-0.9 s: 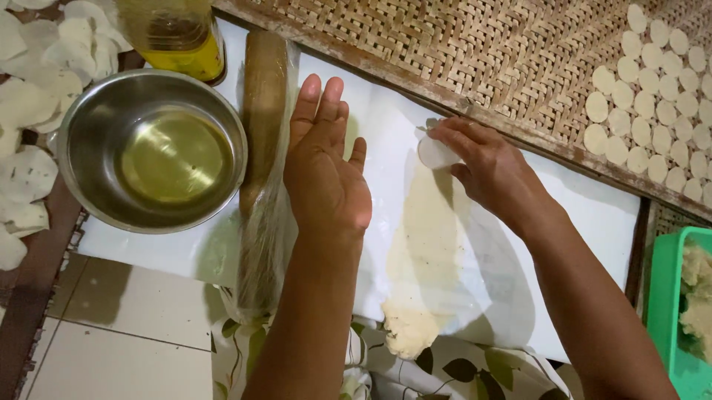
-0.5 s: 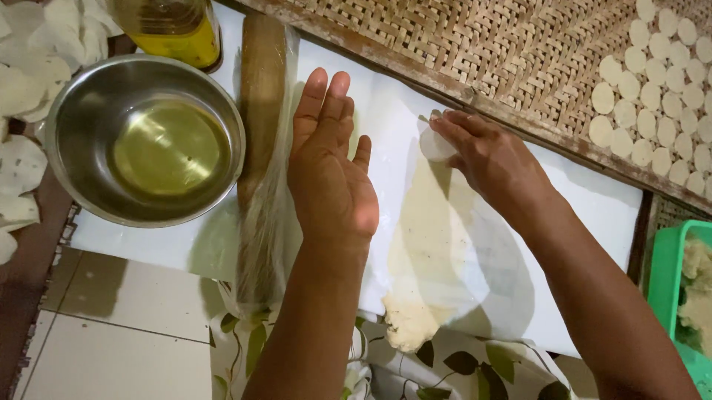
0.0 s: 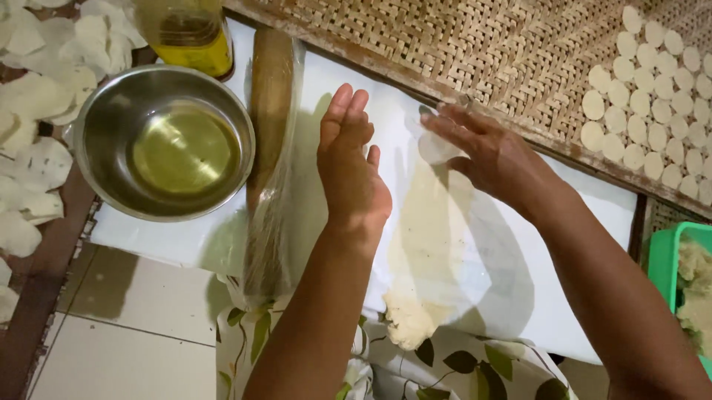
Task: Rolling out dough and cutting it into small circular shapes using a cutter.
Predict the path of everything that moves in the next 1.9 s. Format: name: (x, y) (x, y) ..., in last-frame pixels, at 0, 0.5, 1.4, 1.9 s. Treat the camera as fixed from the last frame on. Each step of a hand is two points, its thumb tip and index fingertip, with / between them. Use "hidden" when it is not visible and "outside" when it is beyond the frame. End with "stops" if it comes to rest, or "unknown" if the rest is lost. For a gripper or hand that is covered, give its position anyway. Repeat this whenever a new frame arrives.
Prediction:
small white round cutter: (436, 147) (435, 140) (428, 137) (493, 107)
left hand: (362, 117)/(342, 87) (376, 111)/(359, 84) (377, 127)/(361, 85) (394, 145)/(380, 97)
right hand: (448, 162)/(428, 115) (443, 154)/(436, 120) (429, 151)/(424, 115) (502, 130)/(504, 73)

